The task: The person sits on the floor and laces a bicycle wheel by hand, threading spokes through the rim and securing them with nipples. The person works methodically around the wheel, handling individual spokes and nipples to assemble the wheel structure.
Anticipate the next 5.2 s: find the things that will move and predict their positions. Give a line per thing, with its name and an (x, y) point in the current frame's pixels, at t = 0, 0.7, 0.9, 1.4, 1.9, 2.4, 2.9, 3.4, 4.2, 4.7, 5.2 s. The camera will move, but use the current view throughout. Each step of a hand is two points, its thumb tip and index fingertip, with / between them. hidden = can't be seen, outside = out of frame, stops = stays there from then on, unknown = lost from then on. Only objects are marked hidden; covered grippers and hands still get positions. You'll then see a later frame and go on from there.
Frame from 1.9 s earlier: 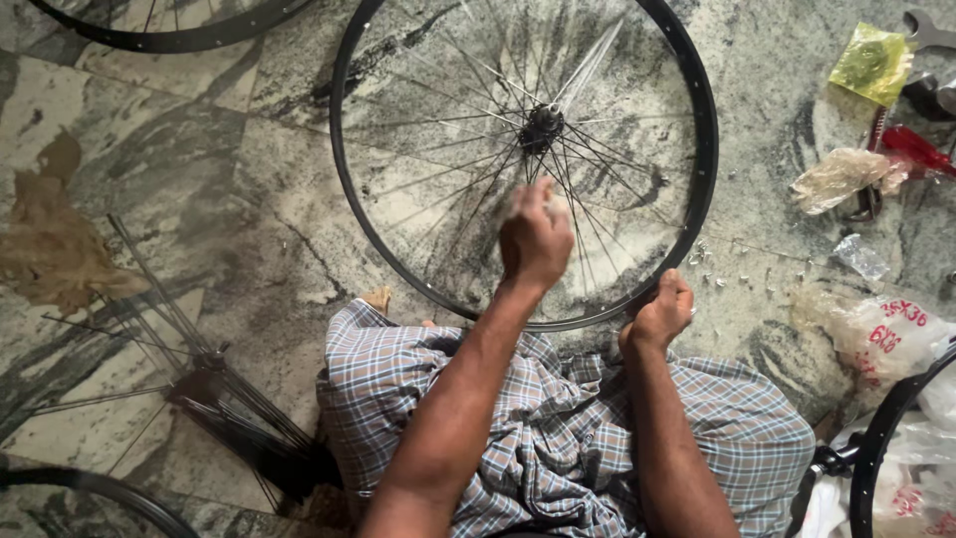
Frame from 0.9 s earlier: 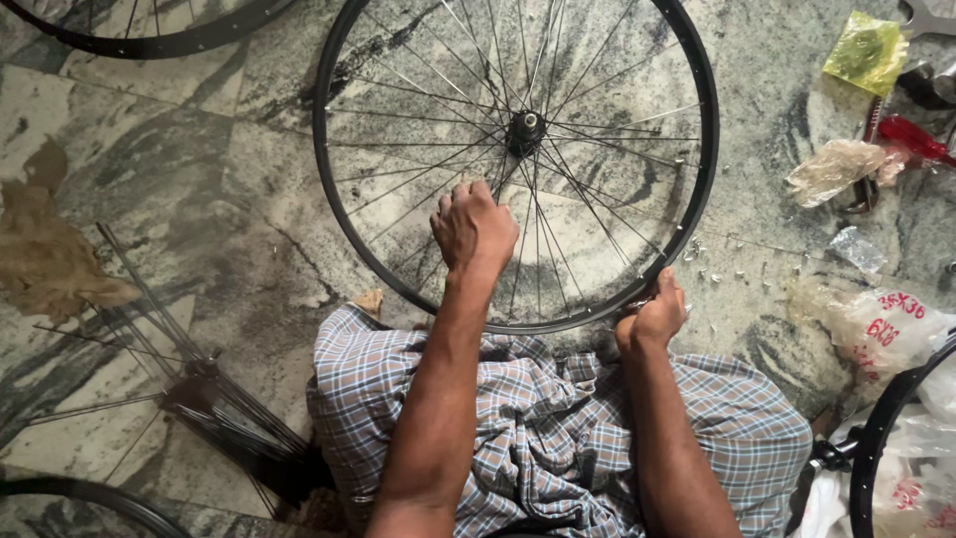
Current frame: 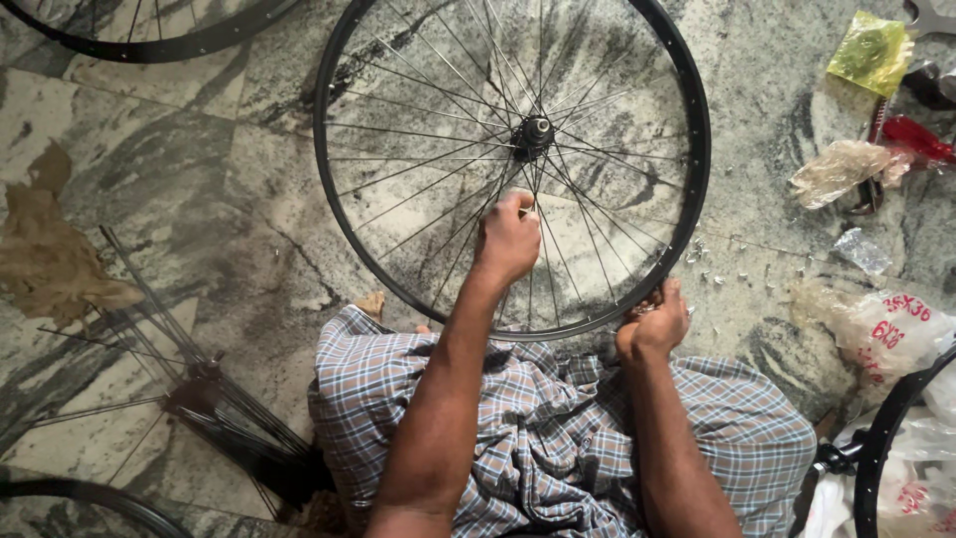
black spoked bicycle wheel: (517, 142) (517, 140) (506, 132) (501, 123) (516, 105) (515, 111) (516, 108) (523, 103) (518, 103) (530, 89) (541, 89)
left hand: (530, 214)/(529, 202) (550, 218)/(531, 196) (543, 214)/(524, 187) (578, 254)/(579, 235) (529, 301)/(537, 282) (549, 290)/(552, 287) (581, 278)/(573, 284) (588, 275)/(582, 275) (593, 282)/(578, 271) (543, 283)/(532, 257) (567, 272)/(554, 270)
right hand: (679, 280)/(662, 286) (655, 285)/(661, 280) (660, 282)/(654, 277) (639, 280)/(636, 275) (651, 261)/(654, 254) (652, 259)/(653, 248) (644, 262)/(644, 250) (633, 262)/(632, 252) (605, 272)/(589, 280) (612, 262)/(609, 257) (614, 259)/(605, 247)

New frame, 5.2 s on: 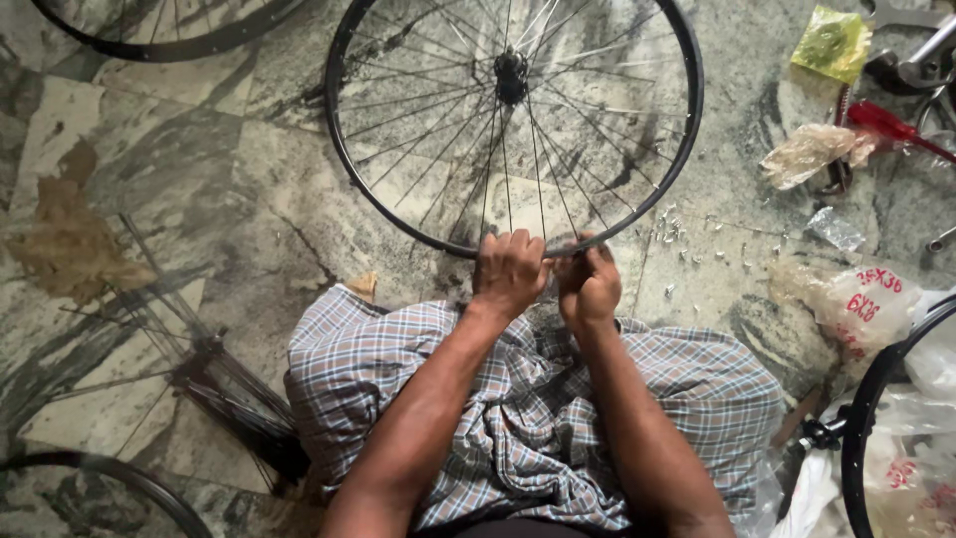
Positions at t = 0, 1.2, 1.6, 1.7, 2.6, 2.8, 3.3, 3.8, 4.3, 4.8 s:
black spoked bicycle wheel: (512, 84) (528, 74) (521, 80) (523, 80) (520, 88) (524, 84) (522, 78) (520, 76) (520, 75) (537, 66)
left hand: (546, 262)/(533, 261) (544, 265)/(533, 246) (533, 260)/(537, 259) (534, 255)/(537, 262) (553, 265)/(552, 259) (556, 260)/(553, 257) (502, 260)/(499, 237) (537, 260)/(530, 254) (505, 258)/(504, 243) (534, 247)/(543, 241)
right hand: (594, 249)/(584, 237) (643, 233)/(609, 231) (639, 237)/(612, 231) (640, 238)/(615, 233) (599, 256)/(578, 252) (571, 260)/(566, 262) (596, 244)/(581, 238) (564, 258)/(558, 257) (589, 250)/(581, 243) (586, 254)/(582, 246)

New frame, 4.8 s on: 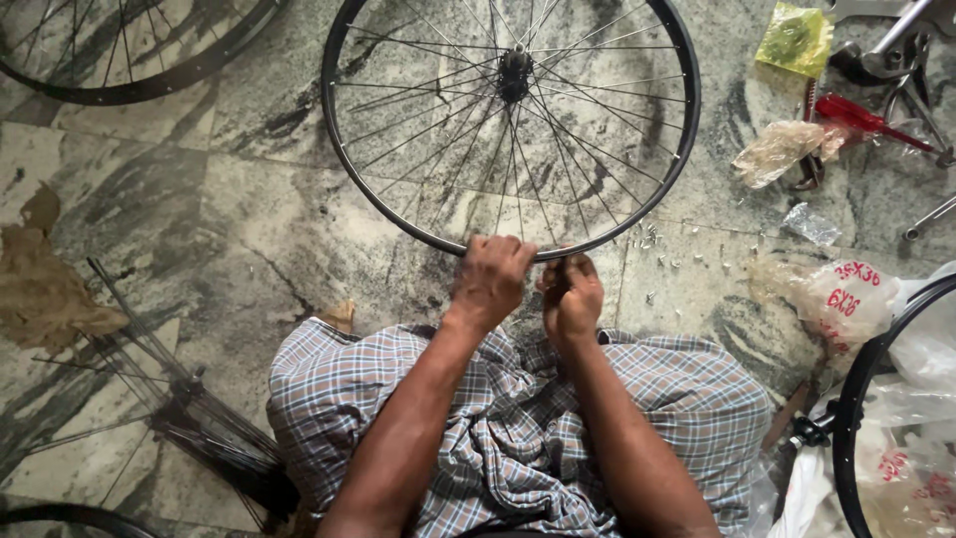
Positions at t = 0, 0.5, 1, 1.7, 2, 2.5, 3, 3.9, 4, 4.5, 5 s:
black spoked bicycle wheel: (512, 82) (507, 92) (504, 100) (504, 99) (503, 99) (504, 98) (512, 88) (504, 87) (504, 91) (498, 91) (498, 86)
left hand: (519, 256)/(528, 250) (543, 268)/(544, 249) (541, 273)/(543, 255) (530, 262)/(535, 250) (535, 267)/(535, 258) (539, 268)/(539, 262) (460, 237)/(457, 227) (520, 255)/(527, 251) (521, 261)/(527, 255) (523, 275)/(518, 268) (535, 260)/(539, 244)
right hand: (571, 261)/(566, 253) (569, 257)/(558, 254) (551, 278)/(553, 278) (548, 275)/(549, 275) (544, 272)/(544, 275) (555, 269)/(561, 270) (582, 251)/(590, 254) (583, 249)/(587, 245) (584, 248)/(589, 245) (582, 249)/(586, 250) (551, 268)/(559, 263)

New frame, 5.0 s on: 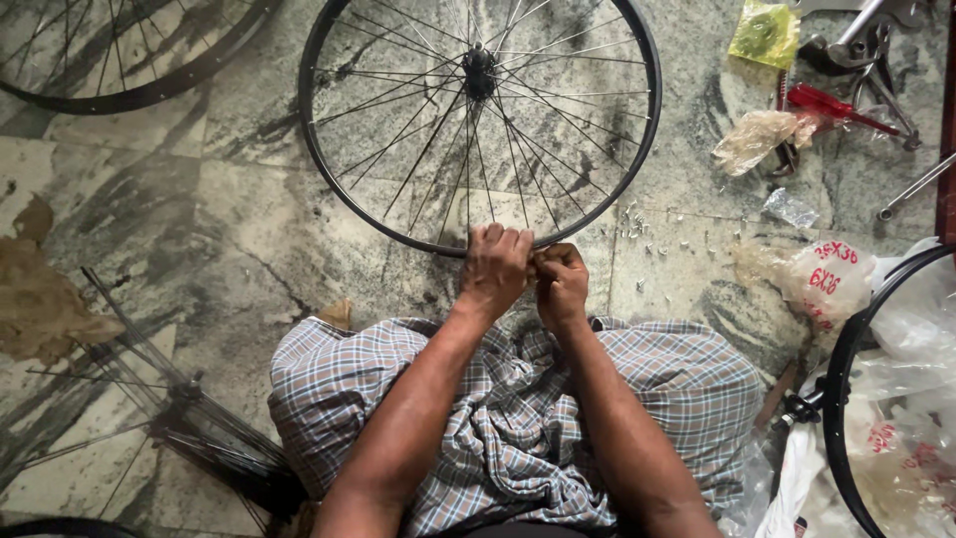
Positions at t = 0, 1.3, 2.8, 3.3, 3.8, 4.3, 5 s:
left hand: (525, 253)/(528, 236) (511, 245)/(519, 238) (497, 258)/(495, 250) (531, 250)/(527, 234) (530, 255)/(527, 234) (533, 257)/(518, 241) (504, 260)/(485, 234)
right hand: (542, 260)/(549, 255) (558, 244)/(556, 242) (590, 238)/(579, 231) (546, 251)/(543, 247) (542, 250)/(535, 252) (532, 260)/(528, 257) (575, 242)/(571, 238)

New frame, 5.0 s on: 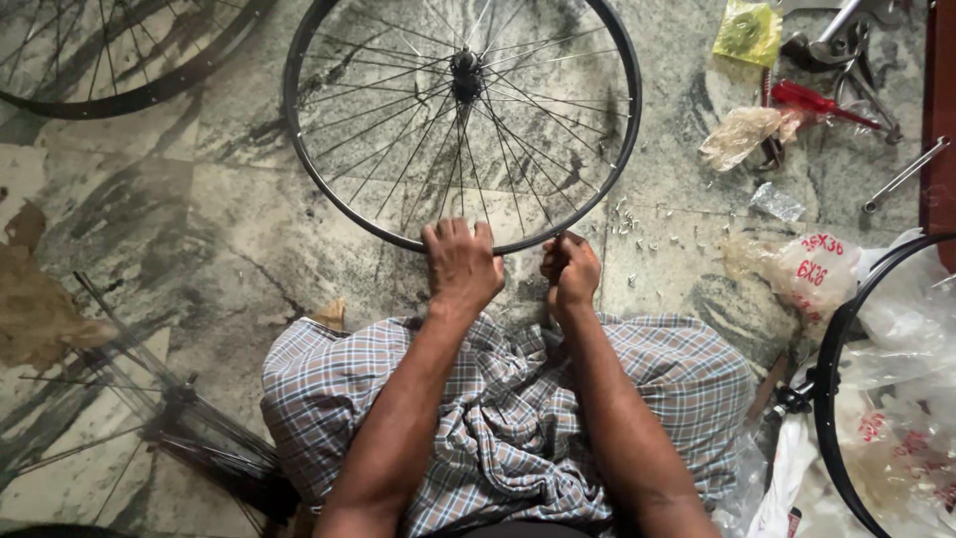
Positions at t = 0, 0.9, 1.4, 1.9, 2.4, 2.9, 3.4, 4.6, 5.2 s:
black spoked bicycle wheel: (463, 82) (468, 87) (470, 91) (468, 95) (478, 101) (459, 140) (438, 158) (418, 175) (410, 173)
left hand: (495, 260)/(476, 234) (520, 257)/(522, 248) (521, 260)/(512, 251) (522, 269)/(520, 252) (514, 267)/(521, 262) (502, 300)/(498, 304) (495, 212)/(478, 216) (458, 184)/(469, 185) (475, 209)/(481, 204)
right hand: (565, 241)/(561, 237) (514, 267)/(508, 267) (571, 259)/(577, 249) (598, 244)/(597, 234) (589, 238)/(589, 237) (610, 235)/(603, 239) (592, 248)/(586, 257) (580, 268)/(575, 272) (577, 266)/(571, 270)

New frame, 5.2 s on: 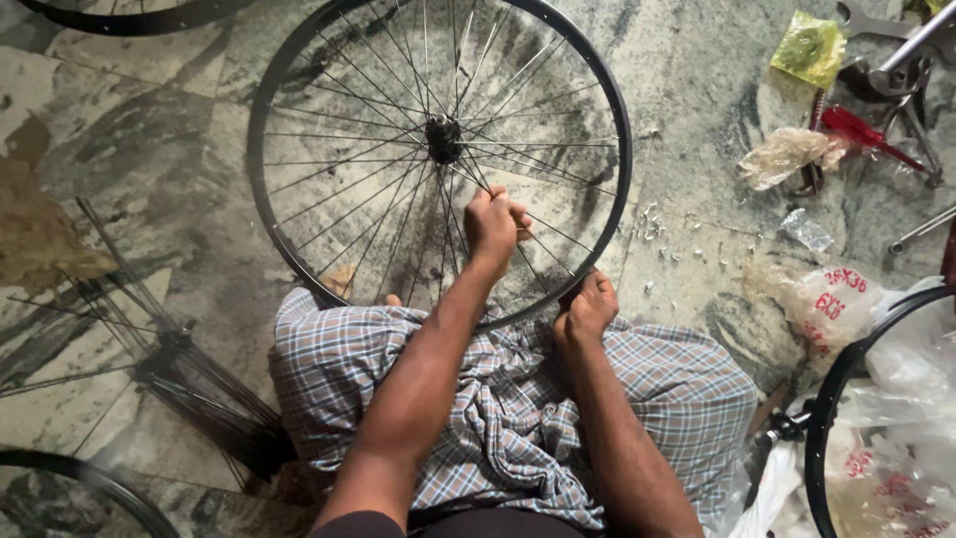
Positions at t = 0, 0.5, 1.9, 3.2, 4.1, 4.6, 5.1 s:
black spoked bicycle wheel: (441, 148) (455, 147) (462, 138) (463, 135) stops
left hand: (501, 195)/(508, 190) (529, 264)/(517, 271) (557, 261)/(548, 265) (560, 262)/(545, 260) (559, 264)/(548, 267) (549, 262)/(534, 260) (563, 267)/(542, 271)
right hand: (593, 267)/(587, 270) (599, 258)/(595, 262) (568, 301)/(570, 294) (558, 298)/(560, 300) (555, 295)/(562, 294) (557, 290)/(568, 294) (561, 291)/(569, 286)

